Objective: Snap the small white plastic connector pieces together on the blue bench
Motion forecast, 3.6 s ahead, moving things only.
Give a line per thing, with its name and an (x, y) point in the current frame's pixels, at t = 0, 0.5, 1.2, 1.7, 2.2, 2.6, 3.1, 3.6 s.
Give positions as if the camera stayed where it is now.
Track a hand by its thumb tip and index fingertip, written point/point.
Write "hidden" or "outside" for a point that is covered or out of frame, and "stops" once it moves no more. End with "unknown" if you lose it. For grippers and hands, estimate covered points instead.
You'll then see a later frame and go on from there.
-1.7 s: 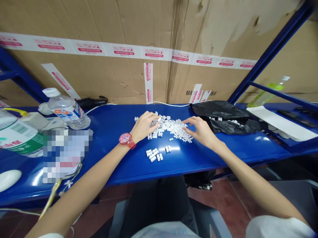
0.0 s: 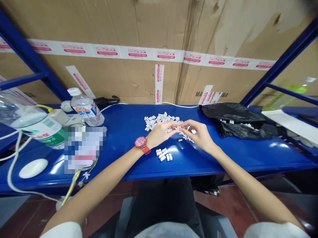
small white plastic connector: (169, 157) (169, 157) (181, 138) (184, 136) hidden hidden hidden hidden
left hand: (181, 131)/(183, 126) (176, 129)/(175, 126) (185, 142)/(185, 133) (183, 137)/(183, 133) (181, 134)/(185, 125) (170, 122)/(172, 114) (181, 133)/(180, 125) (185, 135)/(186, 126)
right hand: (182, 129)/(181, 130) (191, 128)/(192, 127) (181, 141)/(181, 142) (185, 136)/(184, 135) (179, 129)/(179, 130) (183, 139)/(181, 135) (179, 128)/(180, 127) (184, 133)/(186, 131)

